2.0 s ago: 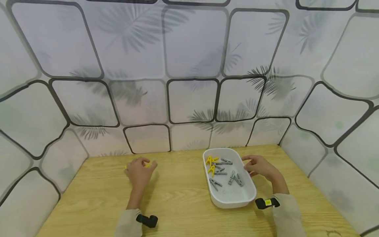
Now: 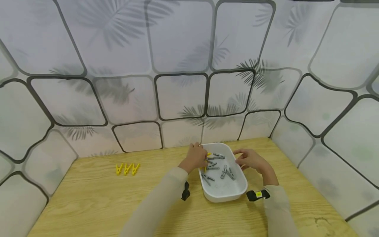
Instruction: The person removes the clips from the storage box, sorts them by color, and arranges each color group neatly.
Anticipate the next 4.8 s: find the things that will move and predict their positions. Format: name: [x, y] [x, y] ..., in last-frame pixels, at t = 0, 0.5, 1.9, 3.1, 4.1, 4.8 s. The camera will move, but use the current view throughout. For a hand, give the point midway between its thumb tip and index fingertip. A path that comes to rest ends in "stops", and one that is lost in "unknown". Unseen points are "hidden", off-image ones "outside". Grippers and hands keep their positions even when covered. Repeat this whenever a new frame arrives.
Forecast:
yellow clothespin: [205, 169] [205, 170] [210, 166] [209, 162] [180, 148] [145, 156]
left hand: [206, 163] [208, 167] [210, 168] [209, 164] [182, 149] [147, 156]

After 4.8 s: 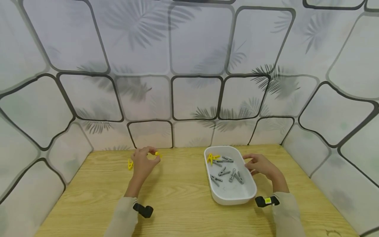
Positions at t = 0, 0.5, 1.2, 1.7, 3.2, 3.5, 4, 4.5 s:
yellow clothespin: [157, 153] [148, 162] [153, 163] stops
left hand: [159, 154] [152, 161] [153, 164] [153, 166] [160, 157] [166, 152] [183, 145] [206, 144]

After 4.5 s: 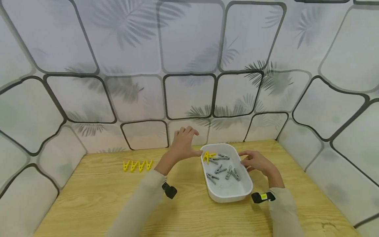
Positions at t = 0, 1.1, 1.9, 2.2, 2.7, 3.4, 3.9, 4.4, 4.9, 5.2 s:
yellow clothespin: [206, 157] hidden [210, 158] [211, 158] [211, 160] [212, 159] [211, 155] [206, 150] [185, 145] [164, 148]
left hand: [201, 143] [210, 158] [211, 159] [209, 161] [210, 160] [213, 161] [212, 157] [207, 151] [187, 146] [166, 150]

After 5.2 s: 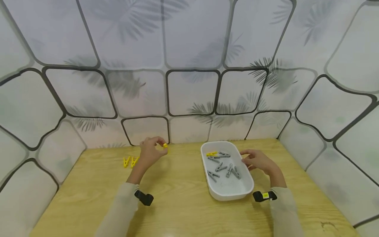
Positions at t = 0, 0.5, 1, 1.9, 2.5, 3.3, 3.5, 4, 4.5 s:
yellow clothespin: [165, 145] [156, 152] [157, 158] stops
left hand: [167, 147] [158, 154] [157, 158] [157, 160] [155, 163] [155, 163] [155, 163] [154, 165] [155, 167]

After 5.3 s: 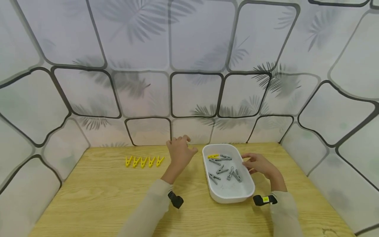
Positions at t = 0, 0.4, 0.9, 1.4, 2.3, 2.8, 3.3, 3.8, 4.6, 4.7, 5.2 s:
yellow clothespin: [213, 156] [213, 156] [213, 156] [213, 156] [215, 157] [217, 158] [216, 158] [218, 159] [219, 161] [219, 161] [220, 158]
left hand: [193, 145] [212, 144] [215, 150] [215, 153] [214, 156] [216, 157] [217, 159] [218, 160] stops

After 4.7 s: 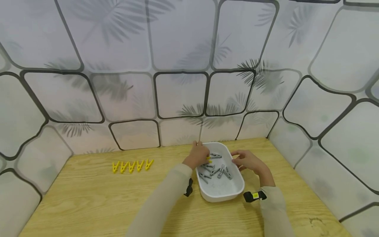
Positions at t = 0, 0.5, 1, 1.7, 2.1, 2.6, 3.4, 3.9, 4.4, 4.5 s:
yellow clothespin: [209, 160] [210, 157] [209, 153] [206, 150] [203, 147] [197, 146] [179, 147] [164, 154] [158, 158] [157, 158]
left hand: [209, 160] [210, 159] [210, 155] [208, 150] [205, 148] [199, 146] [180, 147] [166, 154] [159, 158] [159, 159]

